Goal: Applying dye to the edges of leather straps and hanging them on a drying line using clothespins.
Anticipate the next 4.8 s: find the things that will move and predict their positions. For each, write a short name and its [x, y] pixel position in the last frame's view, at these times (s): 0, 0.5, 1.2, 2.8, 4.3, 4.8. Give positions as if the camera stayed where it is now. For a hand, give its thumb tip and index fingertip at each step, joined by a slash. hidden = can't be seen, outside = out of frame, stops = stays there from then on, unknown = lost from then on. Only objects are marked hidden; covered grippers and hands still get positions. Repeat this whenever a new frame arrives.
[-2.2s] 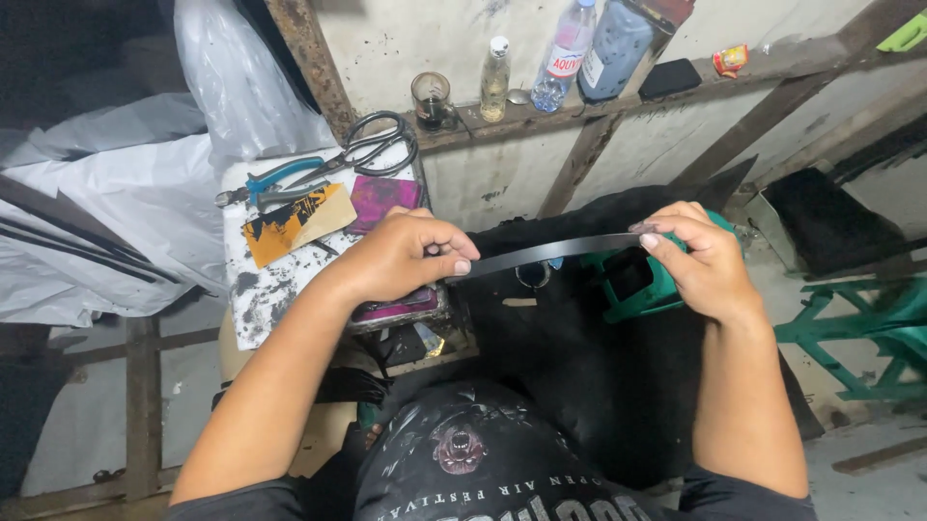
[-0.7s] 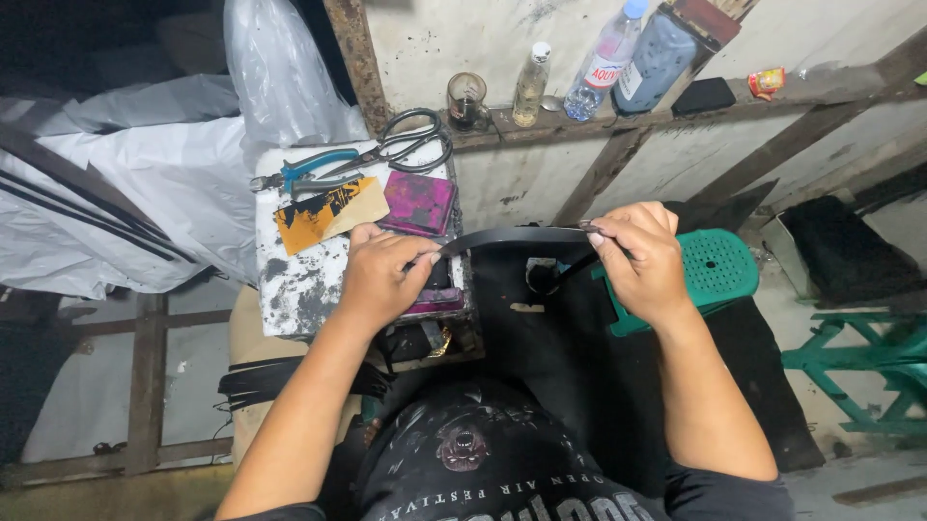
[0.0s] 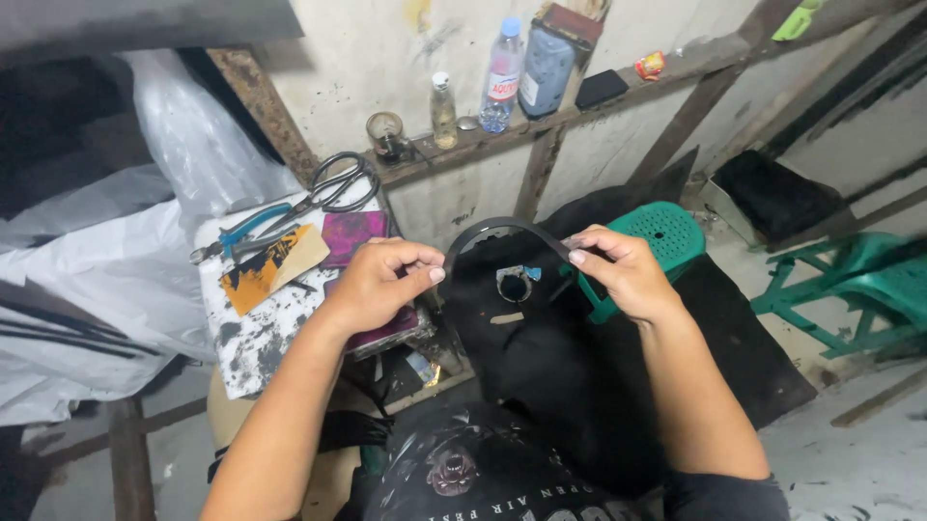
black leather strap: [503, 223] [555, 287] [668, 297] outside outside outside
left hand: [439, 276]/[442, 267] [529, 291]/[525, 298] [522, 249]/[532, 234] outside outside outside
right hand: [570, 256]/[572, 253] [592, 289]/[576, 284] [707, 316]/[694, 298] outside outside outside

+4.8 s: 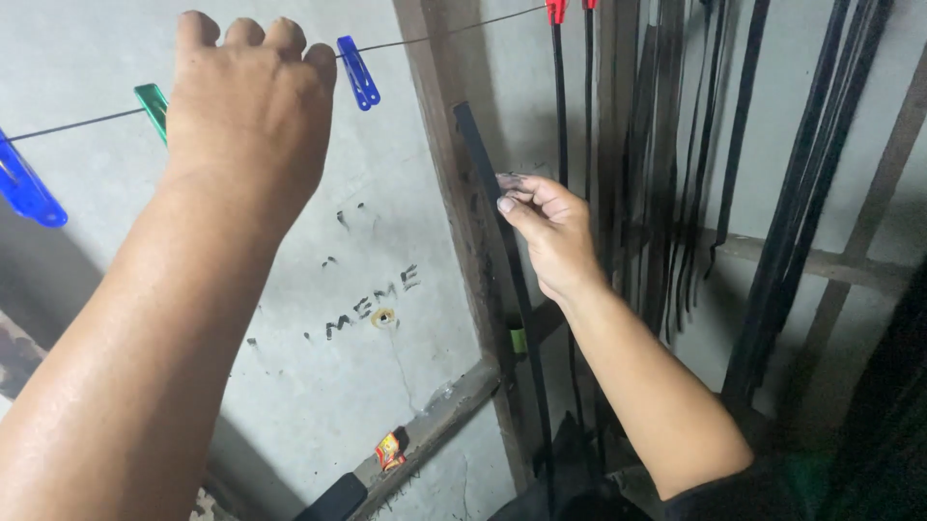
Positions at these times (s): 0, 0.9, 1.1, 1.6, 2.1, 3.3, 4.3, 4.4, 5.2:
black leather strap: [520, 289] [522, 285] [514, 281] [519, 263] [517, 248] [506, 252] [522, 240] [524, 239] [532, 243]
blue plastic clothespin: [358, 72] [362, 29] [393, 19] [476, 30] [471, 34] [469, 37] [498, 30] [503, 30] [524, 24]
left hand: [287, 111]/[304, 83] [367, 70]/[352, 0] [407, 65]/[378, 20] outside/[449, 16] outside/[426, 13] outside/[448, 28] outside/[480, 16] outside/[489, 11] outside/[502, 20]
right hand: [502, 203]/[502, 180] [502, 200]/[501, 177] [493, 200]/[491, 177] [500, 180]/[500, 154] [498, 167]/[498, 143] [493, 164]/[488, 140] [517, 283]/[520, 251] [520, 289]/[523, 258] [536, 327]/[547, 289]

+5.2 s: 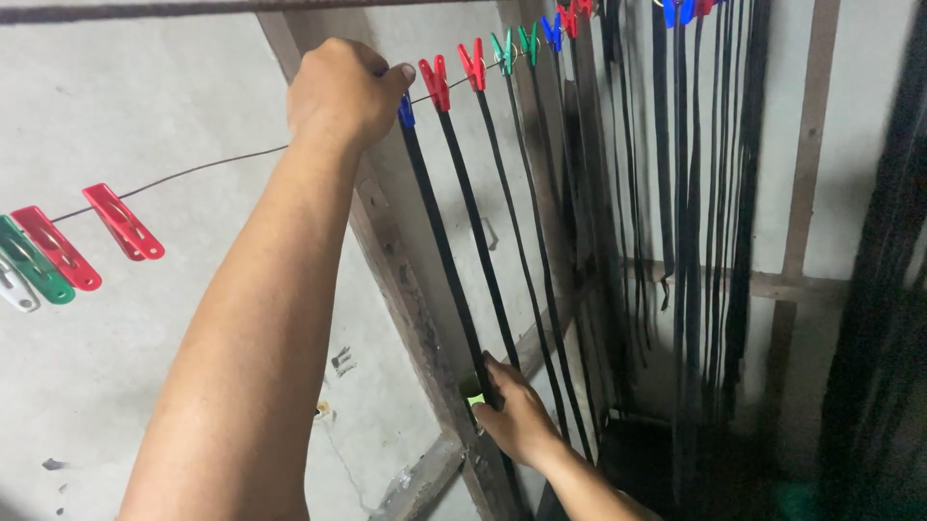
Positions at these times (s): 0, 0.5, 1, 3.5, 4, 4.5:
blue plastic clothespin: [406, 110] [409, 101] [374, 124] hidden hidden hidden
left hand: [404, 69]/[386, 107] [416, 69]/[374, 101] [362, 235]/[374, 203] outside unknown

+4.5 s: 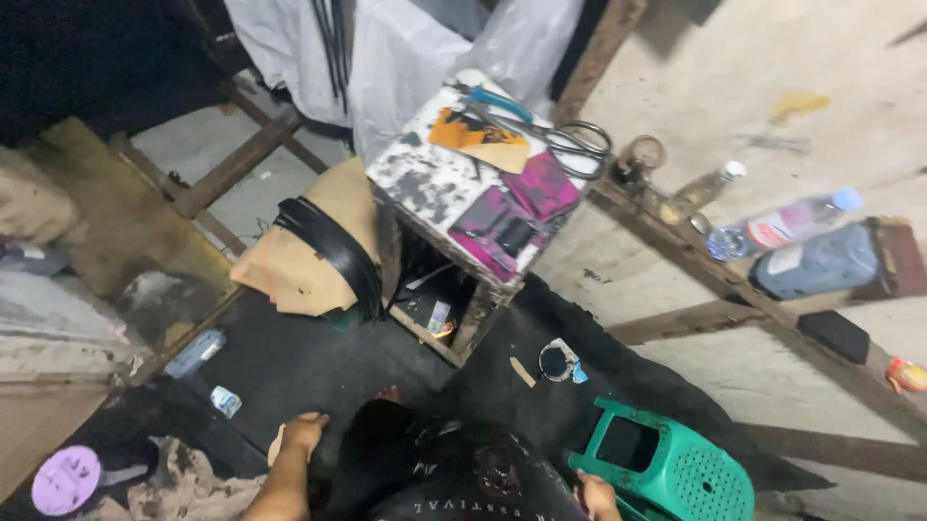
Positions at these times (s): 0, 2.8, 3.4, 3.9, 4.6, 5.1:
black leather strap: hidden [265, 258] [264, 252] [229, 243] [345, 362] [333, 398]
left hand: [330, 412]/[323, 412] [297, 290]/[292, 292] [294, 275]/[290, 278] [256, 271]/[251, 258] [315, 330]/[330, 328] unknown

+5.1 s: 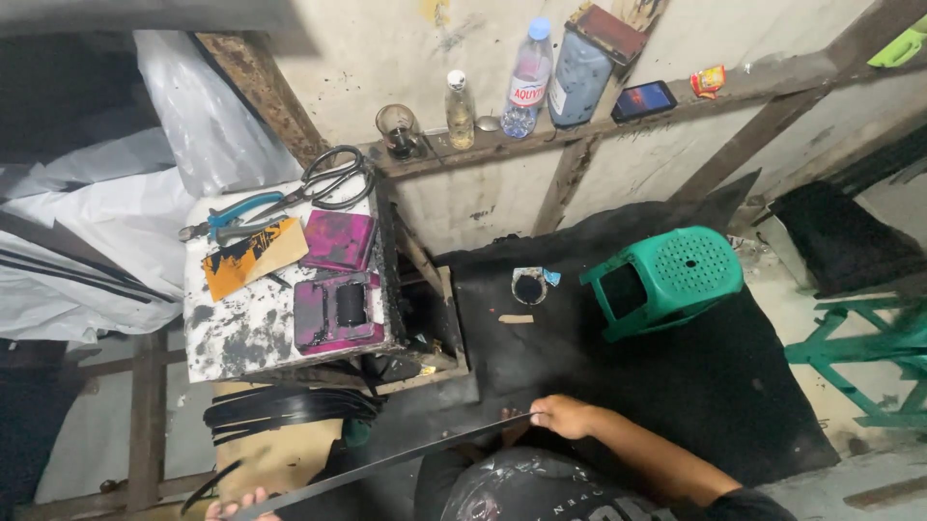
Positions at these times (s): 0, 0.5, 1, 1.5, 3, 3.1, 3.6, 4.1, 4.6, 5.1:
black leather strap: [394, 459] [352, 442] [298, 432] [239, 485] [229, 336] [243, 318] [294, 299] [298, 302] [261, 298] [241, 308]
right hand: [532, 420]/[539, 425] [554, 387]/[554, 386] [483, 443]/[482, 445] [460, 409]/[473, 417] [331, 319]/[324, 310] [337, 313]/[330, 307] [339, 294]/[349, 285] [339, 298]/[349, 292] [332, 299]/[330, 294] [328, 303]/[320, 297]

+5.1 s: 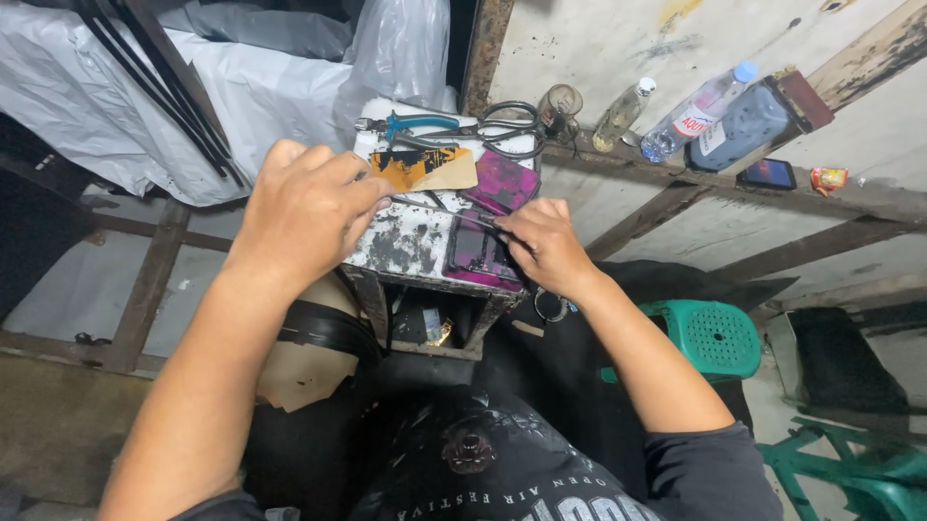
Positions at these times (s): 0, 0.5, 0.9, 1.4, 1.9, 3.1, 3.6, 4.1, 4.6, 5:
black leather strap: [439, 208] [429, 216] [439, 223] [465, 230] [497, 235] [559, 242] [530, 241] [467, 237] [462, 239] [490, 246]
left hand: [377, 194]/[370, 201] [360, 200]/[362, 198] [370, 209]/[374, 208] [398, 220]/[401, 218] [432, 223]/[434, 223] [517, 239]/[517, 236] [515, 238]/[518, 233] [412, 230]/[415, 224] [414, 230]/[414, 230] [443, 235]/[442, 237]
right hand: [504, 235]/[499, 227] [506, 238]/[501, 231] [510, 240]/[509, 235] [536, 244]/[535, 242] [566, 251]/[567, 251] [635, 266]/[632, 261] [555, 251]/[547, 243] [537, 258]/[528, 246] [526, 261]/[518, 251] [551, 270]/[545, 258]

